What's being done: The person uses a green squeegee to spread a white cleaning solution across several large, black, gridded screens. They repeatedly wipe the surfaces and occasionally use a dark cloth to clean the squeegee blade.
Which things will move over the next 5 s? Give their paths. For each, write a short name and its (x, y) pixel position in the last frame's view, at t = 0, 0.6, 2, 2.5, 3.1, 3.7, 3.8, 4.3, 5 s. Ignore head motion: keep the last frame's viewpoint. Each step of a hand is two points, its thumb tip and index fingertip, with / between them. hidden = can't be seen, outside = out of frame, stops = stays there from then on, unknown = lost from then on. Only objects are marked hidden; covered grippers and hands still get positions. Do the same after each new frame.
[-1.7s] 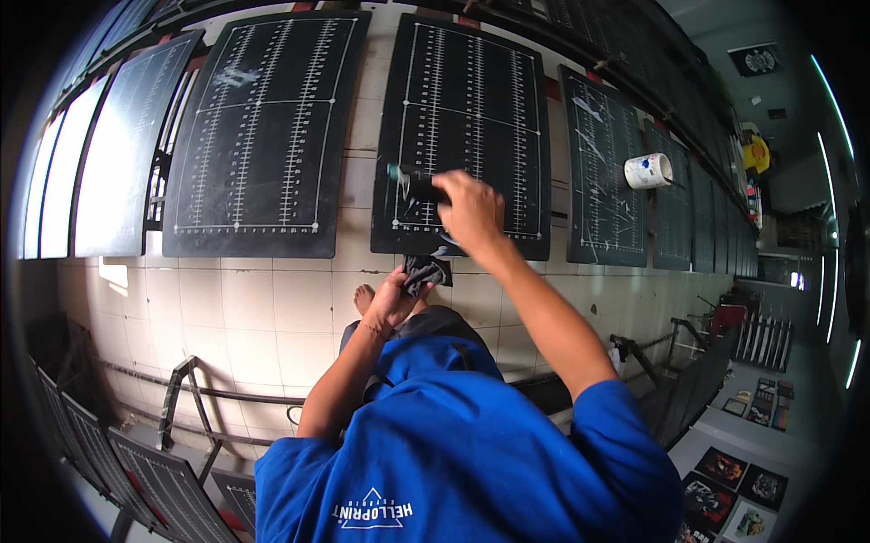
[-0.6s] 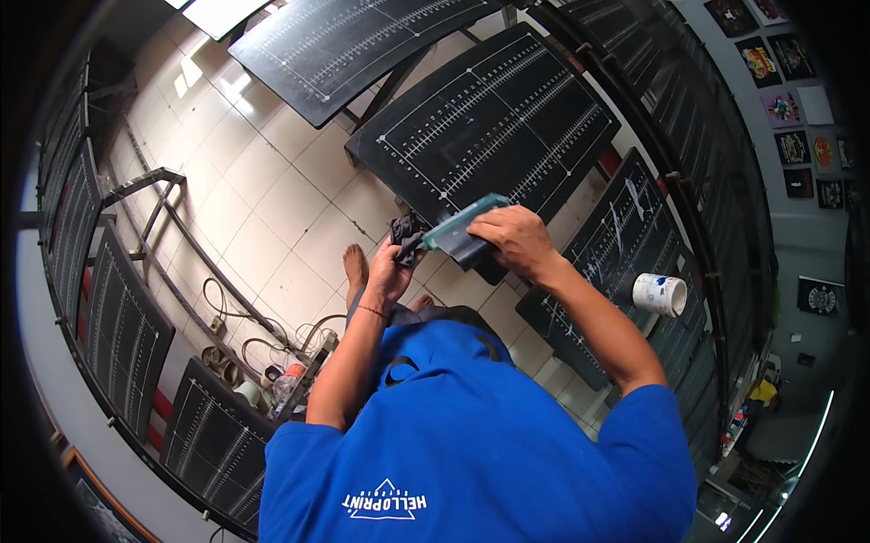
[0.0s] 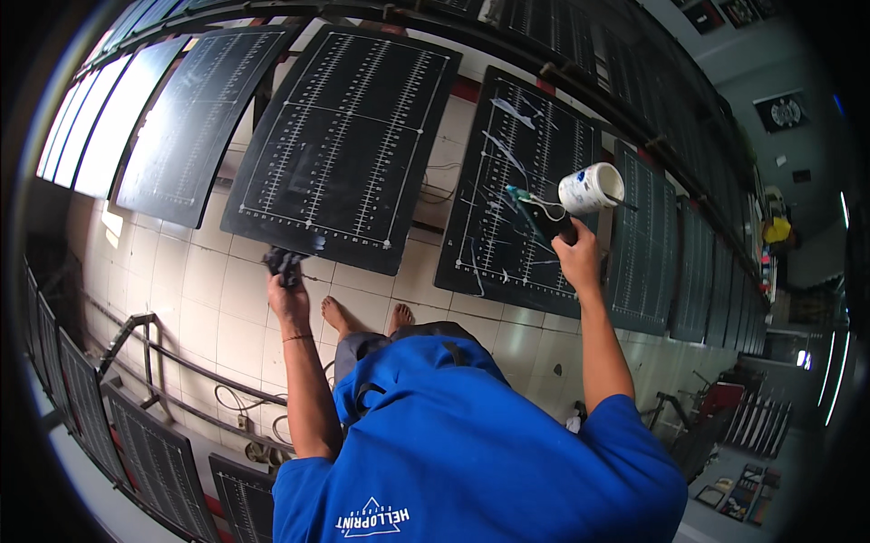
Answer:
green-bladed squeegee with black handle: (541, 217) (566, 248) (474, 229) (509, 229) (495, 257) (470, 249) (471, 245) (462, 238) (490, 226)
dark crumpled cloth: (284, 263) (259, 250) (376, 271) (315, 300) (230, 246) (257, 255) (245, 261) (246, 246) (272, 245)
left hand: (278, 274)/(272, 252) (252, 255)/(249, 235) (387, 283)/(375, 260) (307, 300)/(312, 286) (225, 248)/(224, 235) (248, 251)/(243, 250) (242, 259)/(236, 255) (231, 247)/(237, 240) (269, 236)/(268, 246)
right hand: (557, 237)/(557, 221) (582, 275)/(585, 256) (498, 253)/(493, 231) (519, 253)/(524, 235) (496, 276)/(508, 258) (471, 273)/(486, 252) (470, 266)/(483, 247) (462, 260)/(473, 240) (499, 247)/(504, 223)

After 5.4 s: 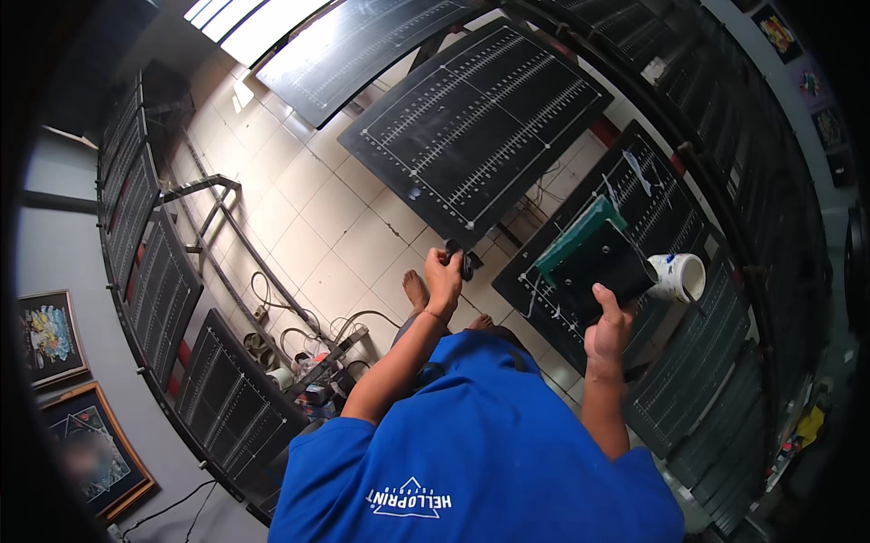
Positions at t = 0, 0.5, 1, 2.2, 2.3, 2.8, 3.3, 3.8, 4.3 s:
green-bladed squeegee with black handle: (595, 265) (635, 317) (645, 324) (586, 354) (583, 355) (595, 366) (595, 366) (595, 366) (586, 356)
dark crumpled cloth: (461, 259) (543, 153) (516, 182) (337, 291) (333, 279) (315, 265) (306, 265) (312, 225) (358, 233)
left hand: (462, 253)/(451, 261) (541, 177)/(548, 175) (504, 212)/(509, 207) (337, 285)/(333, 281) (333, 272)/(330, 269) (320, 257)/(318, 258) (308, 254)/(307, 256) (320, 226)/(319, 228) (363, 225)/(362, 225)
right hand: (598, 288)/(609, 262) (629, 340)/(639, 324) (635, 346)/(650, 327) (570, 377)/(581, 355) (564, 380)/(577, 358) (440, 343)/(437, 225) (132, 278)/(130, 168) (300, 234)/(327, 135) (566, 386)/(585, 365)

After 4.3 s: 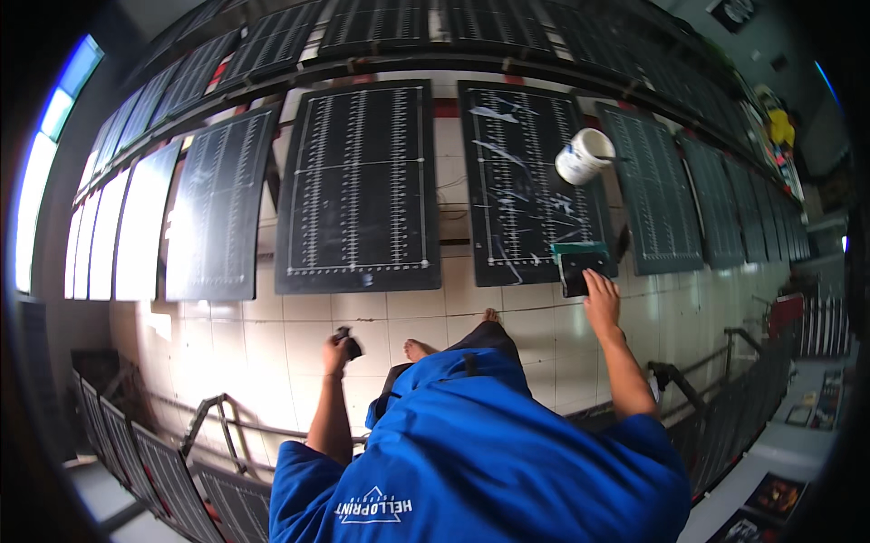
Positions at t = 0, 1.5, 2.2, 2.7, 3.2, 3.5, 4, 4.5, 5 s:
green-bladed squeegee with black handle: (582, 266) (353, 261) (397, 225) (400, 122) (331, 84) (302, 98) (300, 230) (398, 99) (512, 209)
dark crumpled cloth: (348, 345) (383, 381) (368, 368) (362, 378) (395, 430) (406, 440) (376, 417) (382, 424) (353, 364)
left hand: (346, 337)/(345, 337) (379, 380)/(373, 381) (363, 366)/(360, 363) (356, 374)/(355, 375) (388, 426)/(386, 429) (399, 436)/(396, 439) (369, 416)/(367, 416) (374, 421)/(373, 423) (348, 358)/(351, 360)
right hand: (590, 297)/(588, 272) (382, 257)/(370, 254) (431, 231)/(419, 225) (431, 132)/(429, 119) (346, 97)/(348, 94) (318, 101)/(321, 104) (335, 230)/(327, 227) (423, 110)/(416, 103) (534, 238)/(536, 223)

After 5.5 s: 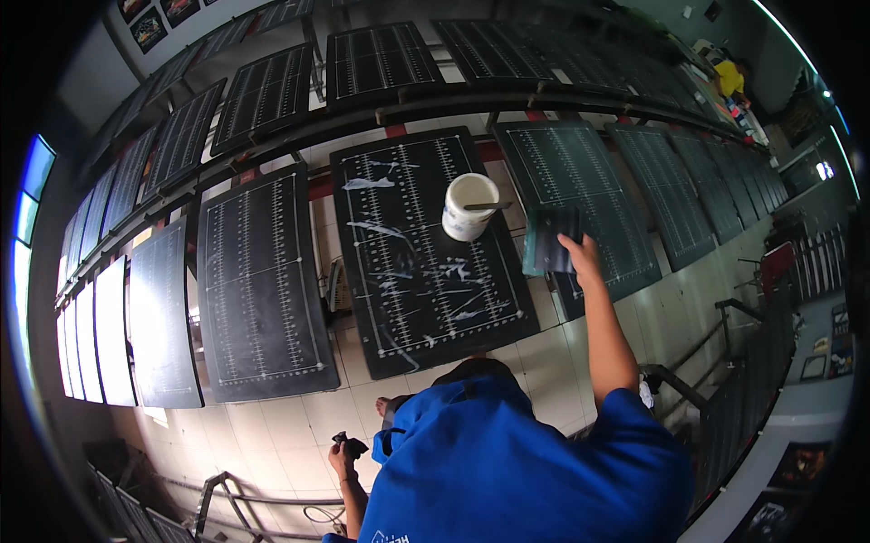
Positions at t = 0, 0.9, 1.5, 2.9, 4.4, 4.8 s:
green-bladed squeegee with black handle: (552, 240) (447, 160) stops
dark crumpled cloth: (351, 447) (439, 485) (414, 477) (393, 421) (419, 442) (427, 461)
white plastic tub: (470, 208) (470, 208) (477, 200) (623, 224) stops
long flat spatula: (487, 206) (487, 206) (497, 197) (648, 220) (493, 203) (477, 230)
left hand: (343, 439)/(347, 441) (429, 478)/(423, 482) (409, 473)/(402, 476) (389, 417)/(389, 416) (415, 440)/(414, 446) (424, 455)/(420, 457)
right hand: (561, 235)/(565, 232) (496, 167)/(494, 153) (474, 237)/(492, 185) (651, 219)/(651, 219) (542, 201)/(538, 209) (512, 224)/(512, 239)

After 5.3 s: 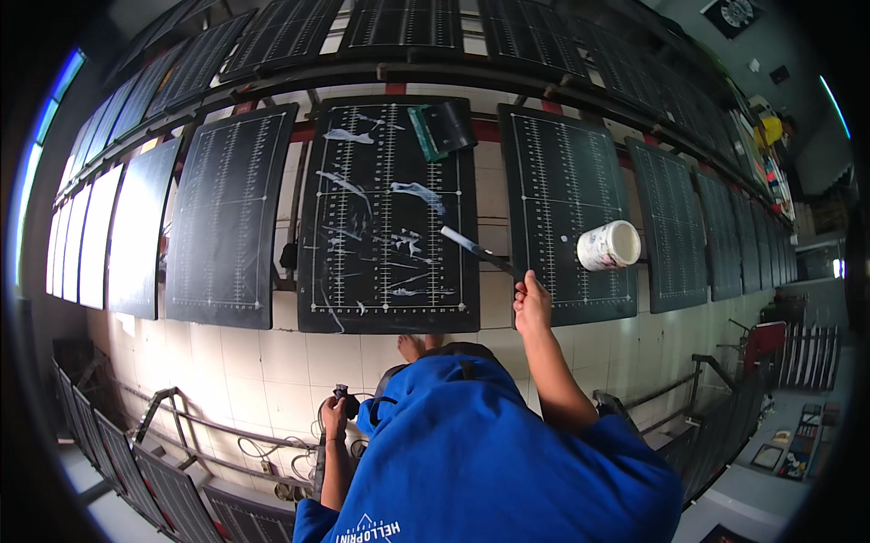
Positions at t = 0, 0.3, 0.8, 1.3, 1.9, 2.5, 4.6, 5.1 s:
green-bladed squeegee with black handle: (440, 129) (440, 129) (440, 129) (436, 135) (351, 104) (348, 270) (425, 187) (423, 257)
dark crumpled cloth: (347, 403) (345, 391) (346, 393) (350, 434) (345, 425) (336, 403) (342, 386) (331, 378)
long flat spatula: (480, 251) (639, 244) (632, 254) stops
left hand: (343, 397)/(342, 399) (343, 384)/(342, 388) (341, 387)/(343, 390) (343, 431)/(340, 432) (340, 423)/(335, 423) (330, 402)/(327, 400) (336, 382)/(334, 381) (327, 375)/(328, 373)
right hand: (530, 270)/(524, 281) (678, 275)/(663, 283) (640, 188)/(653, 188) (447, 138)/(467, 137) (377, 101)/(374, 96) (383, 272)/(375, 261) (456, 212)/(440, 197) (451, 279)/(443, 256)

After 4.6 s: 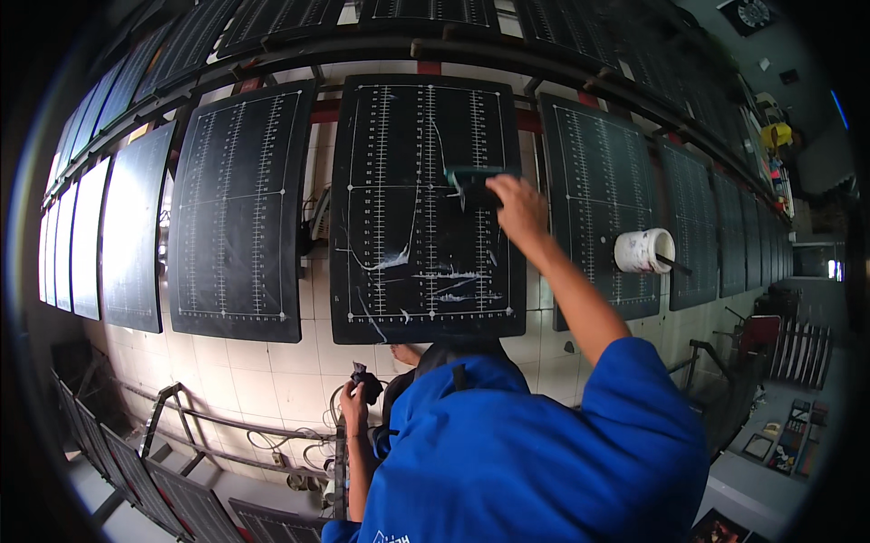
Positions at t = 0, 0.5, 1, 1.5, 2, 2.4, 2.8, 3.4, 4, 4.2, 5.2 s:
green-bladed squeegee with black handle: (478, 186) (482, 270) (466, 331) (401, 126) (400, 320) (353, 273) (371, 306) (352, 330) (362, 331) (358, 293) (364, 144)
dark crumpled cloth: (367, 386) (357, 380) (370, 381) (361, 404) (376, 362) (376, 356) (373, 367) (362, 347) (369, 347) (377, 345) (374, 359)
left hand: (361, 383)/(358, 380) (353, 377)/(352, 374) (366, 378)/(364, 375) (355, 401)/(353, 399) (365, 363)/(370, 363) (362, 361)/(367, 353) (359, 370)/(362, 365) (354, 346)/(354, 336) (357, 354)/(360, 345) (363, 349)/(365, 343) (363, 364)/(363, 356)
right hand: (504, 212)/(488, 195) (502, 285)/(494, 261) (490, 336)/(475, 324) (431, 120)/(418, 112) (436, 324)/(416, 305) (378, 270)/(360, 260) (413, 295)/(382, 281) (383, 326)/(366, 312) (402, 319)/(379, 306) (394, 291)/(373, 275) (381, 149)/(374, 143)

